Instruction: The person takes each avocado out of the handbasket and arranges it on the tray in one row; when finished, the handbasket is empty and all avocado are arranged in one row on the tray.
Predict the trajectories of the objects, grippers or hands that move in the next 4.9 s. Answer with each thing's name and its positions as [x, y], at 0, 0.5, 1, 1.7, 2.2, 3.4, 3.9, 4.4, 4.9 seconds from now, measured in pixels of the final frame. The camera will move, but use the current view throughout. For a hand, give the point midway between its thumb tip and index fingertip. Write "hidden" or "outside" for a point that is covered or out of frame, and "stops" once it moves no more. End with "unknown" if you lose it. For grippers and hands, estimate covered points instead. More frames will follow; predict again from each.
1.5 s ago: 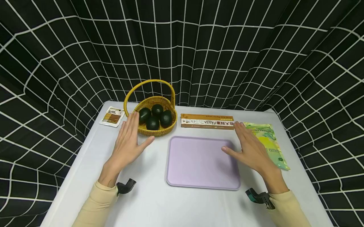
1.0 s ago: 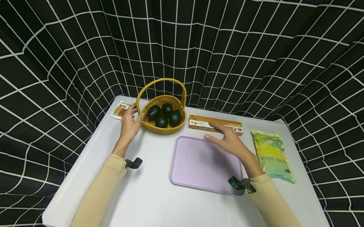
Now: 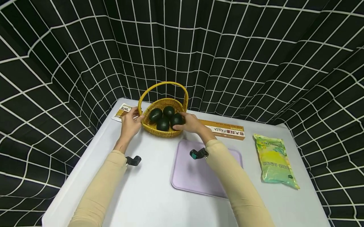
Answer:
dark green avocado: [177, 121] [177, 120] [175, 121] [178, 120] [189, 125] [188, 161] stops
right hand: [180, 120] [178, 119] [176, 121] [179, 120] [191, 125] [189, 160] [188, 158] [190, 138] [182, 118]

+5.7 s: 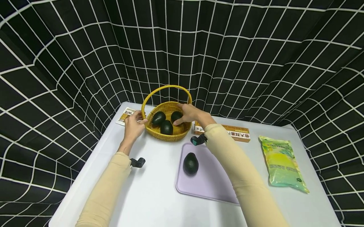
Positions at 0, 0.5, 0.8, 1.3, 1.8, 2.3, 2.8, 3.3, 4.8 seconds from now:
dark green avocado: [177, 118] [176, 118] [176, 119] [177, 119] [178, 119] [185, 116] [201, 134] [213, 154] [210, 164]
right hand: [178, 113] [177, 115] [177, 117] [179, 119] [180, 119] [186, 118] [202, 136] [214, 156] [211, 166]

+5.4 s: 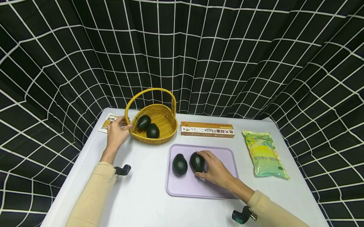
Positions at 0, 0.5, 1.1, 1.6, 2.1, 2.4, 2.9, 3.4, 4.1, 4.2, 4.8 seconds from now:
dark green avocado: [152, 131] [152, 131] [152, 131] [152, 131] [152, 131] [152, 131] [152, 131] [151, 131] [160, 125] [165, 124] [198, 130]
right hand: [199, 164] [199, 165] [199, 165] [198, 165] [185, 146] [164, 132] [153, 131] [152, 130] [161, 126] [165, 125] [198, 131]

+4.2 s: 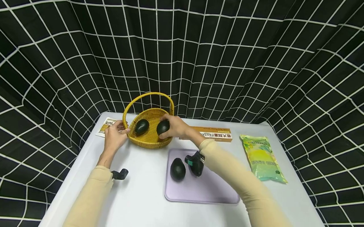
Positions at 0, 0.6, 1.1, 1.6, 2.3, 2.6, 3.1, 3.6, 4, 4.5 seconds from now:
dark green avocado: [163, 128] [196, 134] [214, 155] [215, 167] stops
right hand: [163, 129] [195, 135] [214, 156] [215, 169] [212, 168] [212, 169] stops

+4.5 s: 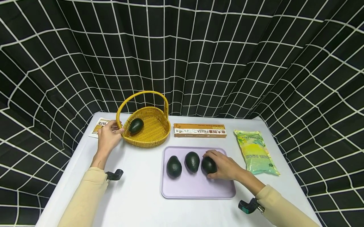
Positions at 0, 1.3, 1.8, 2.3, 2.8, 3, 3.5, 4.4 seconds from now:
right hand: [209, 167] [209, 167] [205, 158] [163, 130] [142, 124] [139, 124] [136, 128] [136, 129]

